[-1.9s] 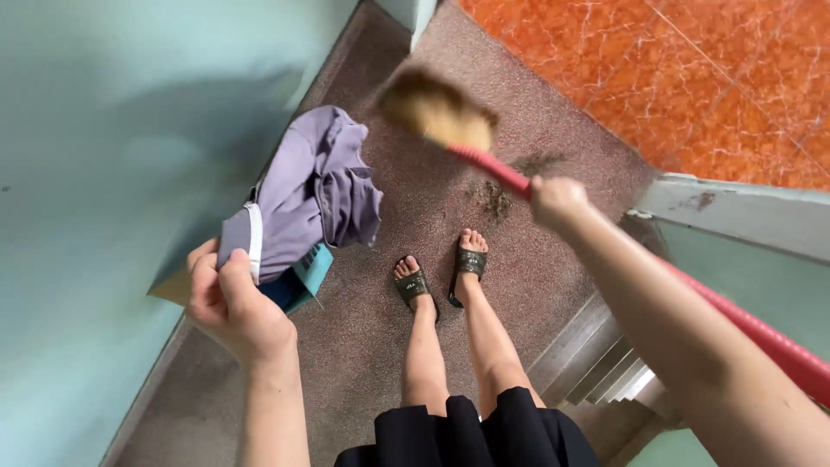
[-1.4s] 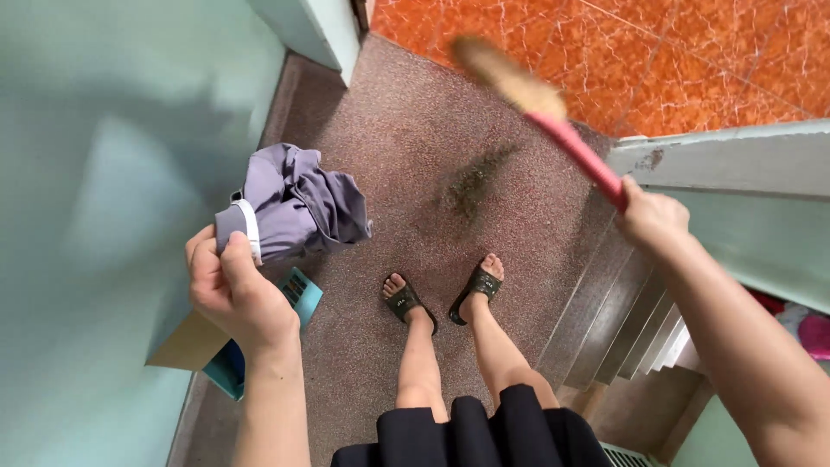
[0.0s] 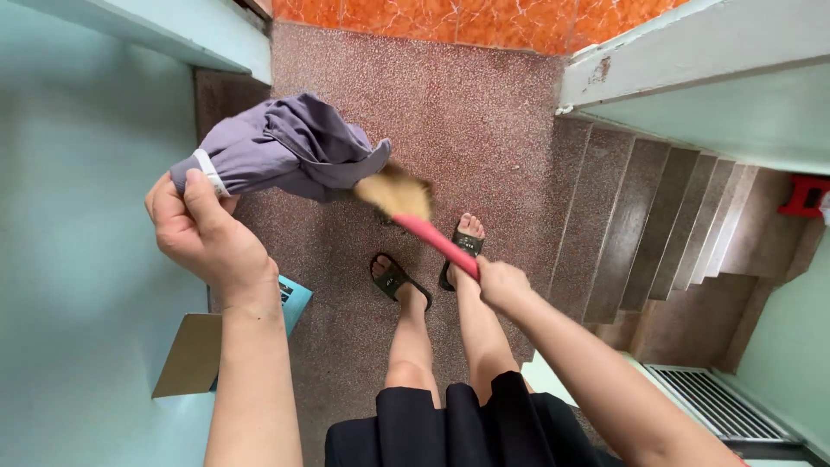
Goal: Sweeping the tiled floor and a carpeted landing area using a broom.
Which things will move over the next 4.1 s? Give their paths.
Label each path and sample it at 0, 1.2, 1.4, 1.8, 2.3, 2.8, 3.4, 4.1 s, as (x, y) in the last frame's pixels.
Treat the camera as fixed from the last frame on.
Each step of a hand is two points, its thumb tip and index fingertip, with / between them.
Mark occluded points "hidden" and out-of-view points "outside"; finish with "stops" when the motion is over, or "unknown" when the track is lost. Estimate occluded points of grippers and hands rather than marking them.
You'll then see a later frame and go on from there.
straw broom with red handle: (434, 239) (575, 216) (547, 223) (596, 232) (521, 253) (581, 138) (591, 161) (575, 192)
purple cloth garment: (288, 149) (405, 166) (432, 175) (467, 197) (481, 183) (454, 159) (418, 206) (345, 133)
left hand: (188, 177)/(201, 173) (357, 167)/(364, 171) (384, 186)/(386, 188) (432, 192)/(432, 192) (437, 202)/(437, 201) (405, 207)/(409, 205) (380, 203)/(385, 202) (298, 160)/(310, 162)
right hand: (487, 287)/(481, 265) (600, 287)/(614, 258) (558, 287)/(564, 268) (618, 299)/(630, 267) (572, 307)/(567, 273) (594, 205)/(600, 183) (593, 224)/(599, 203) (570, 259)/(579, 236)

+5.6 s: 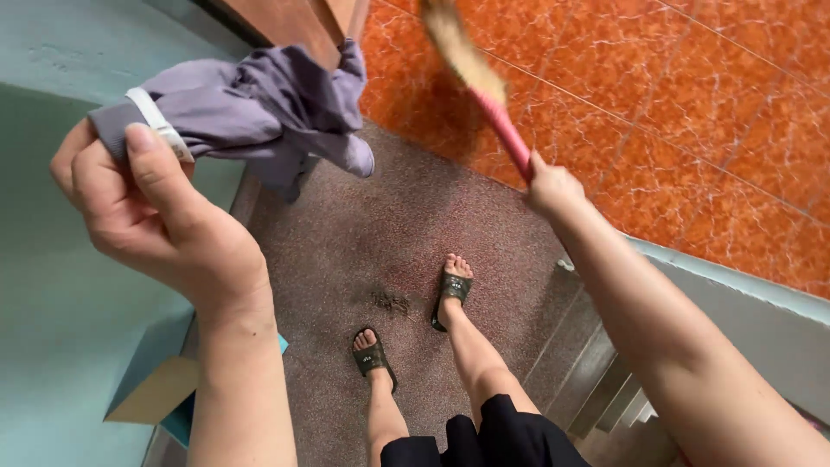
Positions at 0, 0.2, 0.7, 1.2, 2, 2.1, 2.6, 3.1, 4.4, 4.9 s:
straw broom with red handle: (508, 136) (460, 152) (487, 238) (720, 139) (481, 242) (466, 260) (575, 140) (544, 9) (375, 224) (353, 329)
purple cloth garment: (253, 114) (252, 116) (349, 120) (394, 75) (389, 98) (389, 98) (389, 98) (389, 98) (248, 330) (186, 312)
left hand: (142, 148)/(173, 151) (137, 128)/(162, 121) (279, 55)/(286, 56) (281, 84)/(287, 87) (415, 214)/(380, 202) (407, 216)/(377, 206) (382, 180)/(369, 174) (394, 130)/(391, 119) (193, 341)/(186, 353) (122, 355)/(113, 367)
right hand: (527, 190)/(530, 149) (479, 209)/(479, 193) (572, 315)/(555, 264) (705, 188)/(725, 166) (520, 313)/(506, 269) (522, 334)/(505, 286) (600, 206)/(609, 156) (552, 61)/(557, 13) (419, 259)/(404, 228) (414, 366)/(384, 334)

